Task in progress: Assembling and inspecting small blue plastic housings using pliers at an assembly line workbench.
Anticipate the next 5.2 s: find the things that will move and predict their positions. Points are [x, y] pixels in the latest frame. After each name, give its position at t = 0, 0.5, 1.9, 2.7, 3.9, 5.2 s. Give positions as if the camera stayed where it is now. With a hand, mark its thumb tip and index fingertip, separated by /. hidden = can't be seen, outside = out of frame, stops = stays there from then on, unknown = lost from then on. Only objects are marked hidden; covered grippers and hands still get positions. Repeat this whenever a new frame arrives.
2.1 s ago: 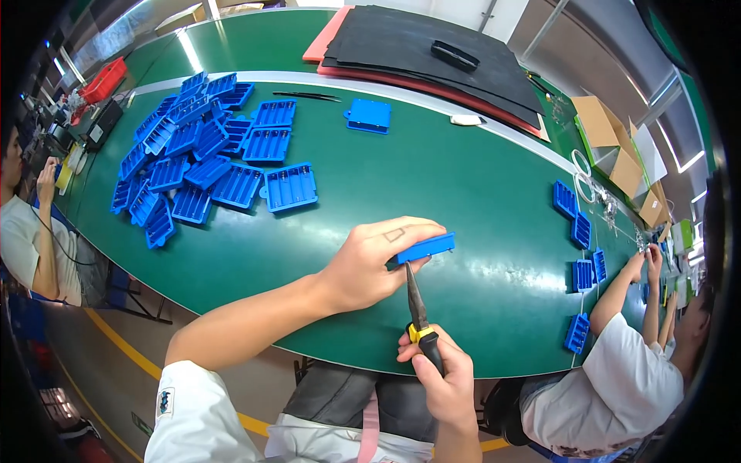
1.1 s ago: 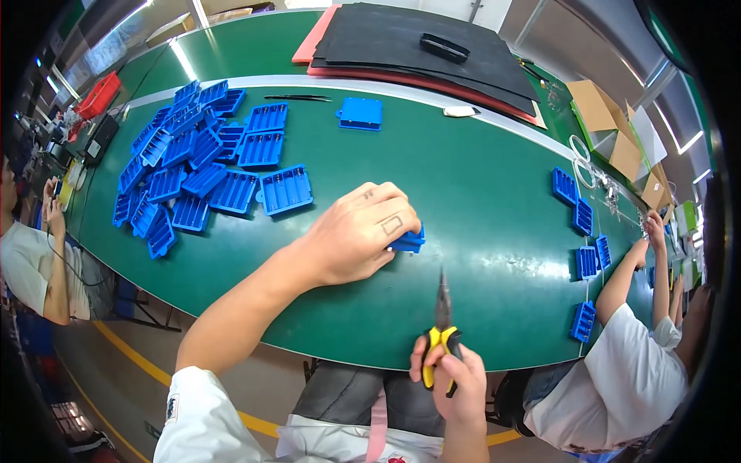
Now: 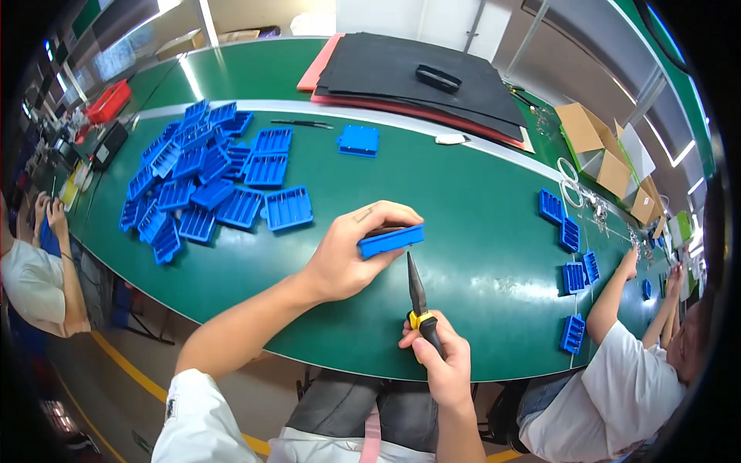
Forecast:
yellow and black needle-nose pliers: [421, 317] [423, 318] [428, 320] [425, 319] [409, 332] [489, 323]
blue plastic housing: [391, 241] [392, 237] [398, 250] [396, 251] [406, 257] [412, 267]
left hand: [402, 250]/[415, 227] [400, 250]/[415, 225] [405, 259]/[419, 237] [401, 257]/[419, 236] [412, 265]/[429, 238] [408, 272]/[431, 256]
right hand: [416, 343]/[407, 342] [415, 346]/[404, 338] [419, 351]/[411, 341] [418, 348]/[407, 340] [408, 360]/[395, 356] [475, 347]/[480, 340]

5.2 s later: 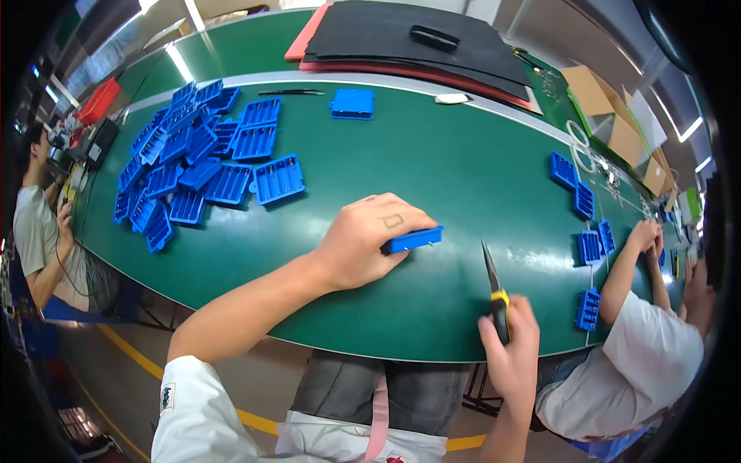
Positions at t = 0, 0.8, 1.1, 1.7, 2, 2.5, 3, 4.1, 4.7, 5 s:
yellow and black needle-nose pliers: [499, 299] [503, 274] stops
blue plastic housing: [413, 240] [403, 402] [411, 377] [414, 372] [416, 369] [404, 389] [409, 388] [409, 396] [395, 376] [401, 378]
left hand: [409, 245]/[432, 226] [362, 406]/[363, 373] [393, 384]/[394, 367] [365, 383]/[360, 361] [414, 378]/[405, 346] [397, 387]/[392, 371] [397, 401]/[399, 378] [401, 386]/[406, 381] [402, 386]/[400, 371] [390, 392]/[372, 352]
right hand: [484, 325]/[490, 317] [411, 385]/[404, 374] [420, 378]/[431, 369] [364, 382]/[372, 365] [408, 374]/[424, 351] [400, 406]/[411, 368] [415, 398]/[408, 380] [413, 390]/[408, 380] [404, 411]/[407, 361] [409, 390]/[403, 364]

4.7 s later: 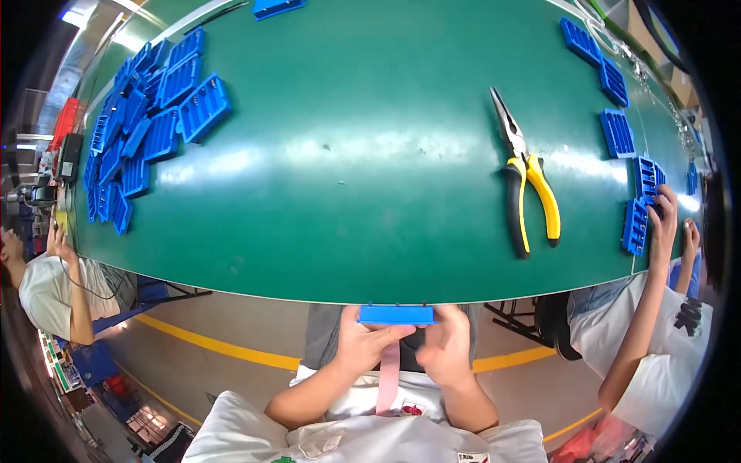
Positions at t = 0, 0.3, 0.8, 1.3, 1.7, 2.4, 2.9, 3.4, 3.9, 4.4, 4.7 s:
yellow and black needle-nose pliers: [523, 168] [523, 168] [523, 168] [523, 168] [523, 168] [523, 168] [523, 168] [523, 168] [500, 164] [526, 174] [470, 225]
blue plastic housing: [396, 315] [399, 320] [398, 323] [400, 330] [402, 329] [409, 348] [322, 338] hidden hidden hidden hidden
blue plastic housing: [617, 133] [617, 133] [617, 133] [617, 133] [617, 133] [617, 133] [617, 133] [617, 133] [617, 133] [617, 133] [625, 151]
left hand: [408, 324]/[404, 305] [384, 343]/[361, 288] [387, 331]/[382, 292] [383, 341]/[393, 314] [384, 335]/[392, 314] [391, 341]/[402, 329] [308, 321]/[313, 312] [87, 163]/[75, 164] unknown
right hand: [404, 366]/[410, 293] [406, 341]/[405, 298] [389, 343]/[401, 300] [404, 340]/[396, 316] [420, 331]/[406, 318] [420, 345]/[423, 336] [463, 332]/[457, 325] [491, 204]/[516, 184] [487, 205]/[513, 210] [509, 212]/[533, 214] [453, 247]/[480, 234]

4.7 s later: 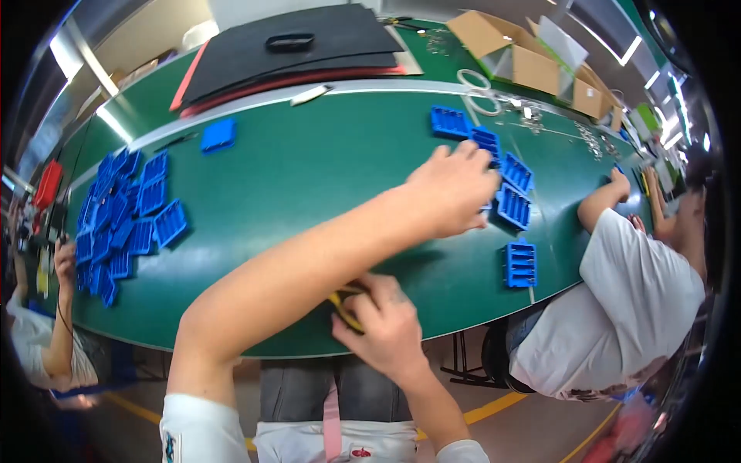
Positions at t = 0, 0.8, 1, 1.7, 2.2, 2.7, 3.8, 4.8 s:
yellow and black needle-nose pliers: [340, 300] [344, 347] [318, 336] [303, 313] [314, 311] [309, 318] [300, 319] [295, 318]
blue plastic housing: [485, 206] [293, 247] [269, 246] [260, 246] [273, 254] [267, 249] [272, 237] [275, 241]
left hand: [475, 228]/[485, 191] [305, 262]/[315, 230] [282, 252]/[285, 221] [271, 251]/[273, 225] [282, 258]/[288, 232] [279, 254]/[280, 229] [281, 245]/[281, 213] [285, 246]/[286, 218]
right hand: [341, 317]/[354, 305] [339, 370]/[341, 366] [327, 355]/[323, 349] [320, 339]/[316, 332] [325, 335]/[323, 315] [327, 341]/[323, 336] [322, 342]/[320, 334] [315, 338]/[315, 329]

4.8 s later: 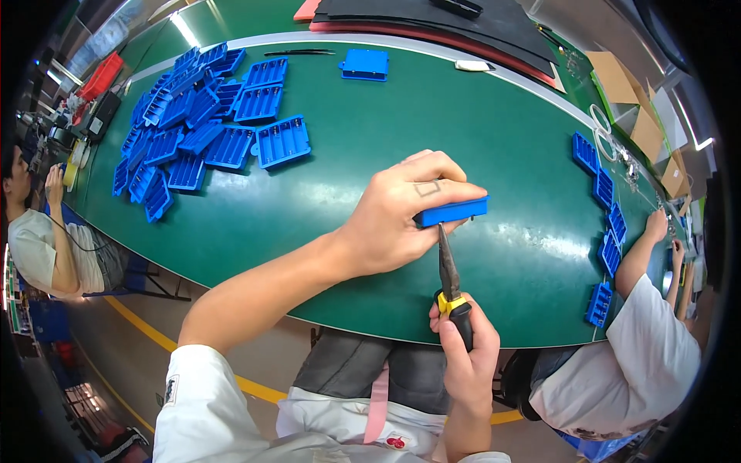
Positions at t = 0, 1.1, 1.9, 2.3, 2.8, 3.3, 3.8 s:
yellow and black needle-nose pliers: [452, 302] [462, 299] [473, 297] [469, 298] [467, 300] [478, 307] [465, 303]
left hand: [457, 220]/[486, 195] [449, 228]/[451, 198] [450, 218]/[486, 199] [452, 222]/[480, 196] [453, 219]/[480, 200] [446, 220]/[472, 205] [461, 225]/[478, 196]
right hand: [440, 323]/[441, 313] [455, 320]/[449, 316] [462, 319]/[456, 313] [458, 321]/[453, 318] [454, 321]/[453, 311] [472, 335]/[462, 328] [454, 326]/[452, 311]

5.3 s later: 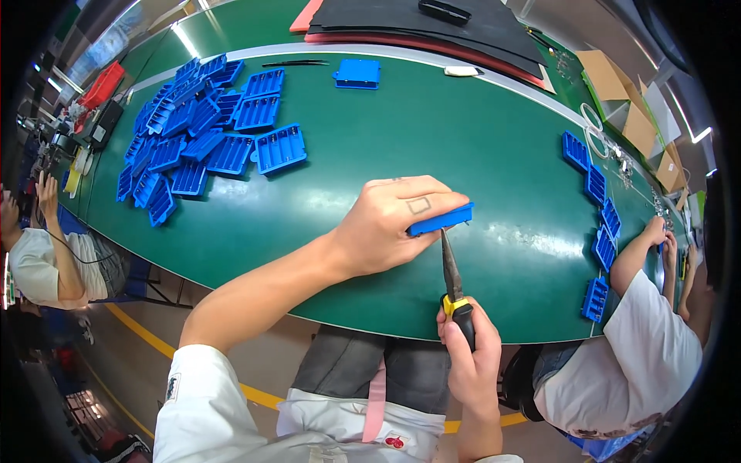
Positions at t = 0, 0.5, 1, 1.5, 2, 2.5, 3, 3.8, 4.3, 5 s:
yellow and black needle-nose pliers: [456, 304] [447, 310] [448, 305] [448, 304] [470, 321] [515, 266] stops
blue plastic housing: [441, 220] [439, 213] [442, 211] [443, 212] [442, 205] [433, 391] [407, 352] [404, 358] stops
left hand: [447, 226]/[467, 202] [450, 221]/[467, 193] [452, 222]/[468, 195] [450, 223]/[470, 195] [441, 220]/[469, 201] [428, 405]/[445, 401] [397, 368]/[391, 345] [407, 359]/[398, 332] [383, 377]/[397, 352] [392, 364]/[403, 351]
right hand: [447, 327]/[447, 321] [442, 336]/[437, 323] [439, 330]/[437, 310] [441, 324]/[436, 313] [467, 340]/[465, 331] [456, 364]/[435, 345] [409, 365]/[424, 345] [412, 374]/[409, 340] [405, 370]/[400, 352] [417, 365]/[407, 353]

